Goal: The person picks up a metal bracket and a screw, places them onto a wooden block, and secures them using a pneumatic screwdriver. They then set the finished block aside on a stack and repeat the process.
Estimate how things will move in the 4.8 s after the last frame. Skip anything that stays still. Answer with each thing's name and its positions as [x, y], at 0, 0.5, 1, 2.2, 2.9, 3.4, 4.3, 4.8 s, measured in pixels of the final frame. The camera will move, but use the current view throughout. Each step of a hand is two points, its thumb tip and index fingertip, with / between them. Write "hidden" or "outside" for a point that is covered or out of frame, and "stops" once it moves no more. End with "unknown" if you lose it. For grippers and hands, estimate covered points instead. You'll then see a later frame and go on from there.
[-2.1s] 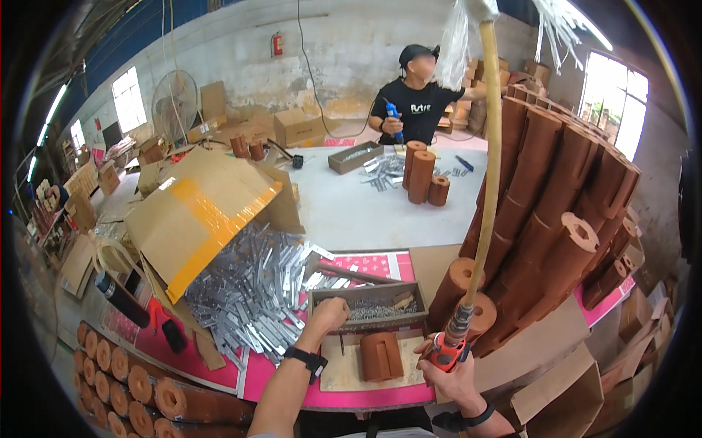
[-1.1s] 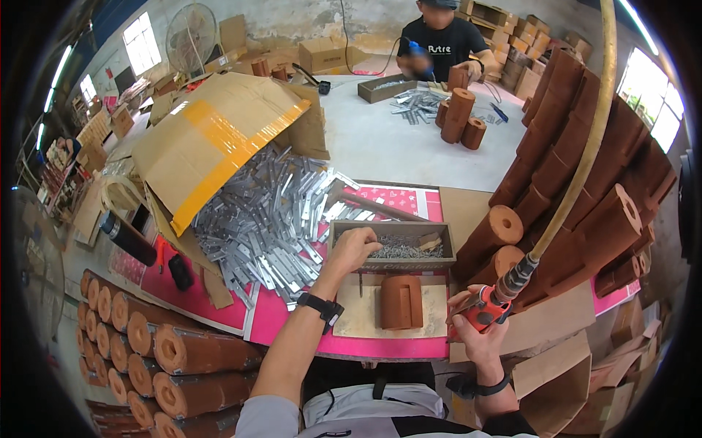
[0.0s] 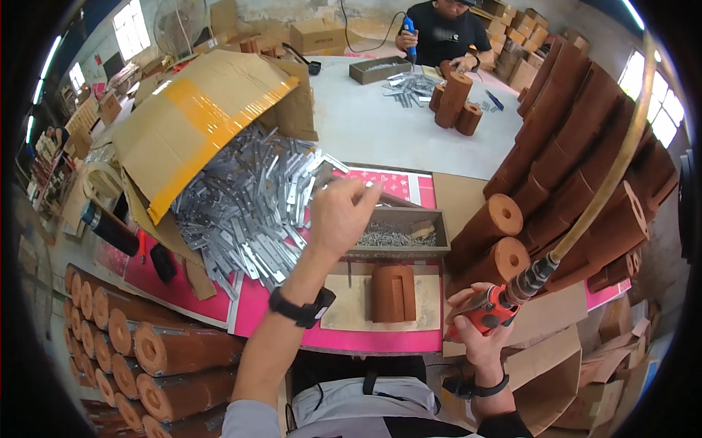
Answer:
orange pneumatic screwdriver: [489, 309] [485, 311] [483, 306] [479, 307] [483, 304] [480, 303] [464, 302] [491, 283]
left hand: [376, 189]/[359, 204] [363, 217]/[350, 221] [367, 227]/[353, 232] [367, 220]/[356, 225] [360, 235]/[355, 232] [362, 241]/[360, 229] [350, 227]/[351, 221] [353, 221]/[356, 213]
right hand: [453, 319]/[473, 284] [453, 321]/[472, 288] [447, 317]/[458, 303] [446, 319]/[457, 304] [448, 313]/[458, 301] [448, 312]/[460, 298] [433, 313]/[447, 287] [454, 295]/[473, 256]

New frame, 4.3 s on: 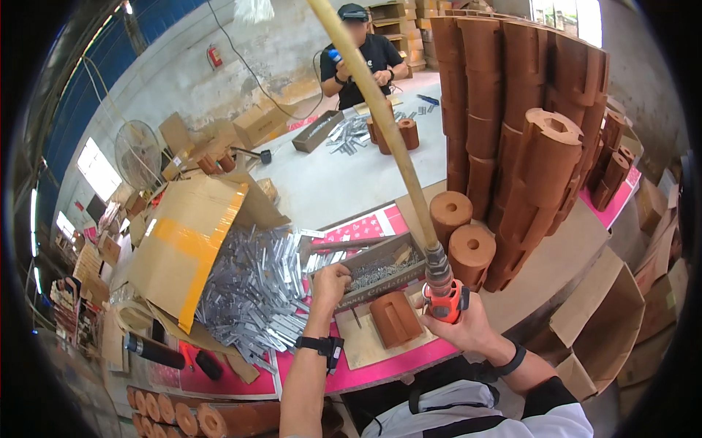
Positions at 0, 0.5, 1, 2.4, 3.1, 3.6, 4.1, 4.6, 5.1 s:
orange pneumatic screwdriver: [445, 300] [453, 276] [424, 250] [470, 276] [469, 282] [468, 283] [465, 286] [463, 287] [459, 284]
left hand: [347, 278]/[346, 273] [340, 274]/[341, 266] [357, 309]/[351, 295] [393, 338]/[364, 294] [318, 311]/[305, 299] [301, 297]/[296, 289] [418, 349]/[414, 335] [409, 337]/[389, 301] [364, 281]/[358, 270]
right hand: [419, 321]/[424, 295] [424, 300]/[428, 262] [398, 274]/[399, 242] [443, 299]/[448, 262] [444, 304]/[448, 265] [439, 306]/[443, 271] [441, 311]/[440, 275] [439, 313]/[438, 275] [431, 308]/[434, 288]

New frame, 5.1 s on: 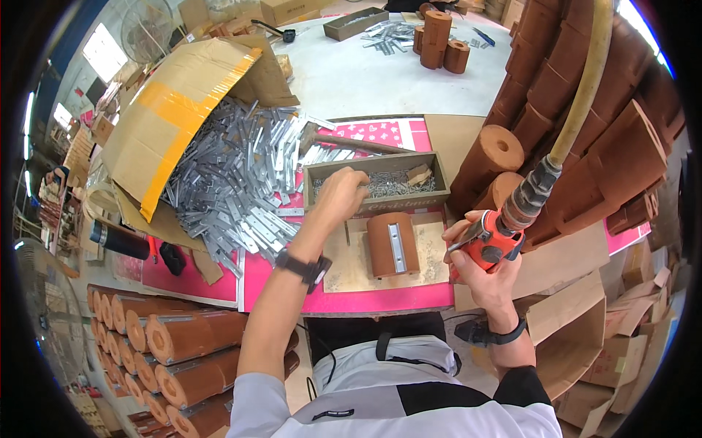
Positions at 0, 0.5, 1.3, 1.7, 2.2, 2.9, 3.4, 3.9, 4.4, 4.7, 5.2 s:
orange pneumatic screwdriver: [491, 239] [492, 235] [465, 177] [446, 161] [436, 159] [429, 159] [414, 160] [417, 170] [435, 177] [437, 177] [445, 168]
left hand: [367, 191]/[364, 177] [363, 189]/[362, 186] [375, 246]/[380, 235] [383, 244]/[388, 229] [394, 247]/[389, 224] [389, 240]/[389, 216] [390, 235]/[390, 216] [405, 261]/[396, 215] [408, 275]/[389, 209] [407, 275]/[388, 208] [396, 254]/[383, 198]
right hand: [450, 255]/[461, 232] [451, 250]/[465, 214] [424, 193]/[433, 157] [401, 179]/[405, 154] [389, 183]/[394, 163] [388, 180]/[395, 158] [379, 181]/[393, 149] [381, 183]/[388, 165] [395, 185]/[399, 170] [395, 188]/[402, 180] [405, 181]/[419, 150]

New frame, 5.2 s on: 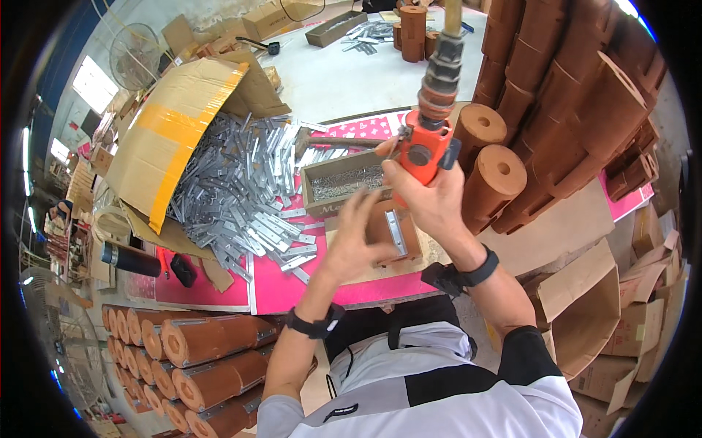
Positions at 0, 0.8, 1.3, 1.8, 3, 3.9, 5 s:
orange pneumatic screwdriver: [423, 149] [479, 188] [479, 188] [484, 196] [498, 203] [476, 201] [477, 209]
left hand: [394, 243]/[374, 190] [357, 189]/[354, 185] [353, 179]/[355, 175] [351, 176]/[348, 168] [404, 299]/[371, 204] [373, 234]/[361, 220] [373, 184]/[367, 182]
right hand: [387, 167]/[396, 136] [445, 201]/[457, 160] [443, 202]/[456, 163] [447, 210]/[463, 169] [457, 218]/[472, 174] [442, 215]/[453, 182] [443, 220]/[447, 204]

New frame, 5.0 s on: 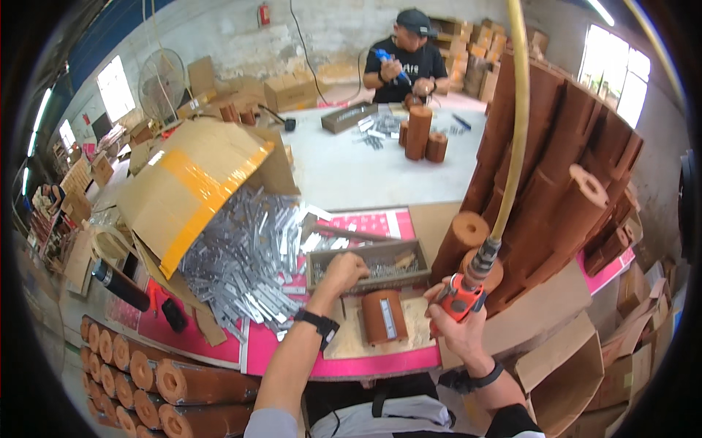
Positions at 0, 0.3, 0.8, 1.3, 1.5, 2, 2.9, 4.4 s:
orange pneumatic screwdriver: [460, 298] [458, 295] [462, 302] [454, 275] [444, 273] [425, 268] [446, 270] [428, 255]
left hand: [369, 272]/[363, 270] [361, 260]/[358, 258] [352, 297]/[356, 290] [377, 322]/[379, 309] [382, 330]/[384, 314] [383, 331]/[384, 316] [373, 313]/[374, 307] [385, 321]/[384, 303]
right hand: [431, 306]/[436, 294] [430, 307]/[439, 286] [434, 314]/[444, 287] [424, 287]/[436, 257] [410, 287]/[420, 259] [391, 283]/[397, 260] [414, 281]/[424, 252] [399, 268]/[406, 244]

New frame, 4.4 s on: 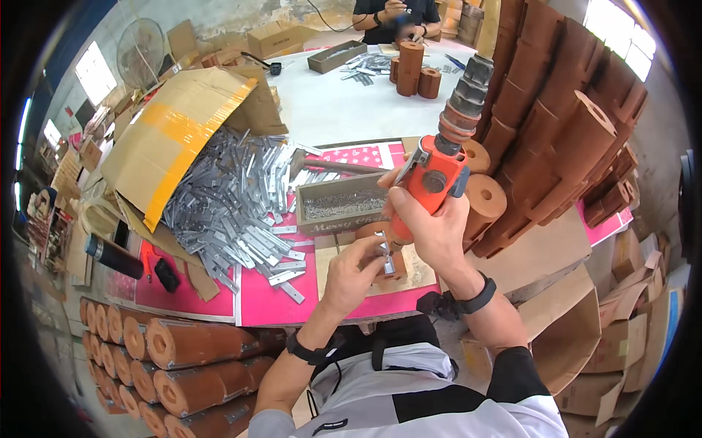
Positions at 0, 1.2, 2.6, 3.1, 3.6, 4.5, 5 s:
orange pneumatic screwdriver: [430, 177] [427, 190] [433, 209] [437, 213] [450, 221] [450, 227] [438, 221]
brown grooved cylindrical wooden block: [383, 252] [388, 254] [384, 254] [384, 254] [382, 255] [371, 226] [376, 212]
flat metal bracket: [385, 253] [391, 260] [385, 255] [386, 255] [385, 256] [358, 247] [372, 237]
left hand: [383, 259]/[381, 239] [389, 262]/[391, 244] [391, 283]/[379, 226] [389, 282]/[376, 222] [386, 286]/[377, 227] [338, 208]/[364, 212] [342, 199]/[365, 197]
right hand: [398, 192]/[404, 165] [390, 202]/[393, 188] [392, 217]/[404, 196] [400, 221]/[415, 190] [416, 235]/[427, 197] [423, 245]/[428, 213] [414, 240]/[419, 208]

